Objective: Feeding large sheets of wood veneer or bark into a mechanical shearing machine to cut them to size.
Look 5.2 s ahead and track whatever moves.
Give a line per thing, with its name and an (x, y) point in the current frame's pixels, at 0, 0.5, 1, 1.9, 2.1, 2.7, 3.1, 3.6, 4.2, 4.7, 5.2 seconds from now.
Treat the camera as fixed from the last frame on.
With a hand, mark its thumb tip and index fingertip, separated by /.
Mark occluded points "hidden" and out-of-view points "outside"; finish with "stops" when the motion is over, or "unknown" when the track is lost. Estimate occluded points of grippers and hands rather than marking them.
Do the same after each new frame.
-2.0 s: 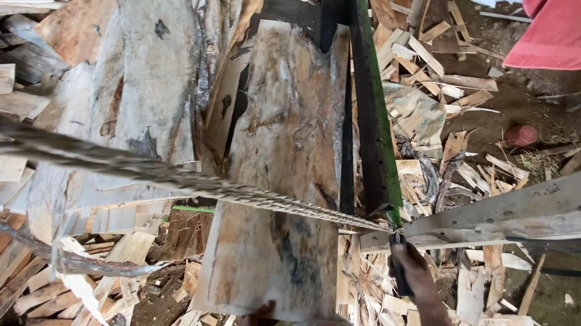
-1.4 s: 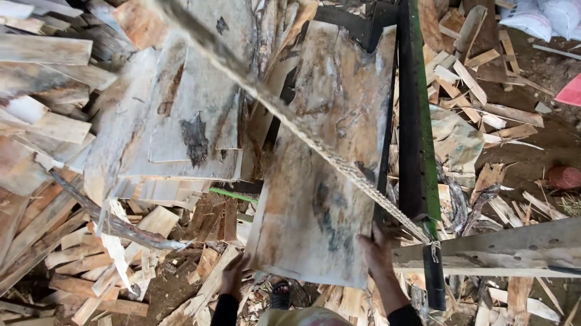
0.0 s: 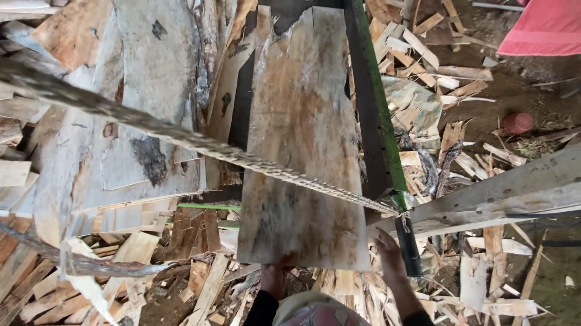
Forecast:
green shear blade lever with black handle: (376, 113) (386, 108) (380, 98) (366, 112) (408, 209) (370, 111) (376, 114) (400, 113) (390, 103) (375, 110) (373, 111)
wide orange-stained veneer sheet: (304, 140) (306, 152) (301, 121) (310, 113) (303, 145) (309, 105) (313, 101) (325, 105) (317, 92) (309, 117) (317, 154)
left hand: (291, 257)/(291, 250) (287, 266)/(289, 257) (286, 243)/(291, 237) (293, 198)/(294, 200) (293, 193)/(286, 185) (288, 183)/(291, 179) (295, 193)/(294, 189) (457, 247)/(464, 230) (318, 197)/(320, 199) (304, 221)/(302, 228) (257, 246)/(251, 245)
right hand: (377, 240)/(381, 227) (407, 236)/(413, 223) (411, 232)/(415, 219) (380, 235)/(387, 222) (407, 232)/(409, 220) (378, 234)/(385, 231) (383, 233)/(391, 228) (398, 238)/(395, 244) (399, 244)/(405, 245) (397, 245)/(394, 247) (355, 262)/(358, 253)

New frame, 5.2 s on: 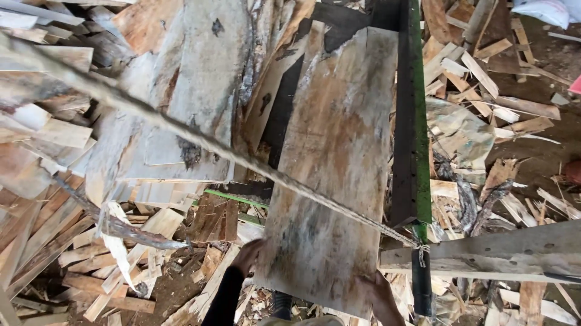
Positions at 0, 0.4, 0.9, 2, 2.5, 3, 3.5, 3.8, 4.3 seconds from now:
wide orange-stained veneer sheet: (336, 163) (321, 167) (193, 154) outside stops
small dark bark scrap: (190, 148) (190, 148) (190, 148) (190, 148) (190, 148) (157, 151) (278, 205) (364, 176) hidden
left hand: (264, 242)/(259, 240) (272, 243)/(268, 234) (164, 299)/(179, 283) (204, 271)/(207, 262) (181, 163)/(171, 162) (187, 169)/(181, 174) (282, 242)/(281, 239) (232, 195)/(237, 194) (180, 162)/(186, 163)
right hand: (359, 276)/(363, 267) (355, 289)/(350, 282) unknown

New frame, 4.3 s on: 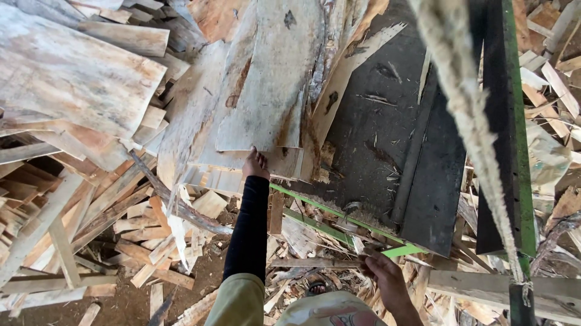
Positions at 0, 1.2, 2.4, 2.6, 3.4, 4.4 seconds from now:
green shear blade lever with black handle: (508, 140) (508, 140) (508, 140) (508, 140) (498, 154) (481, 154)
curved-edge grey veneer sheet with a knot: (277, 72) (319, 113) (405, 179) (408, 179) (416, 177) (421, 151)
left hand: (252, 147)/(256, 149) (342, 251)/(338, 235) (373, 278)/(370, 264) (377, 288)/(370, 262) (376, 284)/(368, 253) (387, 251)/(386, 234)
right hand: (372, 256)/(365, 249) (324, 254)/(333, 221) outside/(400, 320) (405, 325)/(399, 319) (473, 296)/(481, 298) (443, 296)/(450, 300)

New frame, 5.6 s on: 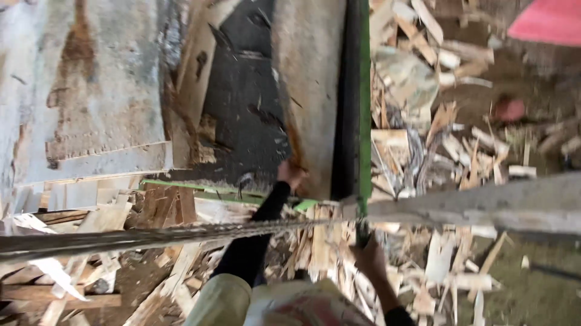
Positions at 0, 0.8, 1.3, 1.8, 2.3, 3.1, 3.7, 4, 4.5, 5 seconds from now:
green shear blade lever with black handle: (354, 104) (374, 104) (376, 103) (378, 106) (373, 105) (376, 104) (370, 100) (354, 102) (369, 105) (366, 114)
curved-edge grey veneer sheet with a knot: (310, 91) (297, 93) (320, 103) (299, 110) (304, 112) (319, 102) (317, 102) (312, 103) (323, 100) (322, 107)
left hand: (301, 172)/(293, 156) (302, 198)/(292, 179) (277, 195)/(280, 181) (270, 220)/(262, 201) (280, 228)/(267, 202) (292, 194)/(286, 176) (271, 180)/(283, 169) (279, 176)/(284, 159) (304, 168)/(297, 145) (301, 171)/(295, 147)
right hand: (350, 249)/(361, 238) (370, 249)/(381, 250) (369, 251)/(379, 251) (372, 252)/(382, 248) (372, 252)/(382, 245) (380, 251)/(388, 234) (376, 243)/(383, 229) (353, 242)/(362, 232) (369, 240)/(378, 230) (364, 238)/(373, 233)

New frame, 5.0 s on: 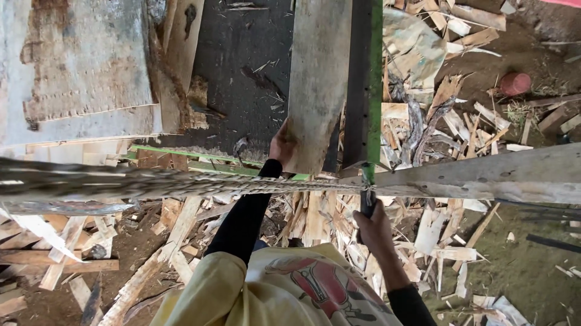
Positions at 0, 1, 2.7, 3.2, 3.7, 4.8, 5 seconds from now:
green shear blade lever with black handle: (366, 81) (382, 59) (364, 72) (369, 57) (360, 76) (378, 101) (380, 101)
curved-edge grey veneer sheet with a knot: (320, 72) (308, 68) outside stops
wavy-edged veneer sheet with a brown streak: (89, 50) (89, 50) (41, 18) outside outside (261, 104) (262, 105)
left hand: (296, 142)/(291, 117) (269, 162)/(272, 155) (109, 137)/(125, 129) (75, 116)/(99, 113) (58, 74)/(54, 65) (248, 205)/(243, 188) (258, 205)/(252, 186)
right hand: (355, 212)/(365, 207) (366, 216)/(375, 214) unknown

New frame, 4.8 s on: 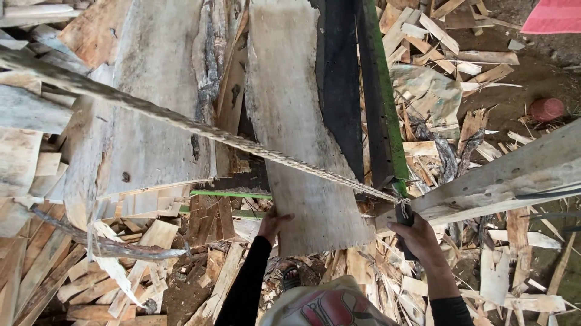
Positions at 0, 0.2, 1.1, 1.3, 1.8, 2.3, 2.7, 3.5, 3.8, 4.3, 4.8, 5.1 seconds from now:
green shear blade lever with black handle: (380, 104) (381, 103) (384, 101) (386, 104) (383, 106) (382, 96) (367, 97) (355, 102) (348, 107) (354, 109) (380, 84) (396, 134)
wavy-edged veneer sheet with a brown streak: (298, 131) (299, 130) (316, 147) (324, 146) (322, 148) (326, 139) (324, 126) (325, 131) (322, 128) (327, 116) (317, 116) (328, 144)
left hand: (291, 215)/(285, 205) (300, 213)/(293, 200) (306, 249)/(304, 226) (303, 249)/(303, 228) (302, 243)/(300, 223) (309, 237)/(306, 219) (308, 204)/(301, 191) (309, 201)/(300, 187) (306, 204)/(304, 189) (299, 158)/(309, 157) (298, 192)/(296, 199) (354, 210)/(333, 182)
right hand: (389, 224)/(398, 221) (388, 224)/(397, 221) (389, 223)/(396, 222) (391, 224)/(399, 223) (392, 223)/(401, 225) (402, 219)/(409, 219) (399, 215)/(406, 214) (385, 221)/(394, 223) (370, 233)/(379, 229) (355, 230)/(364, 227) (394, 209)/(402, 212) (391, 203)/(396, 199)

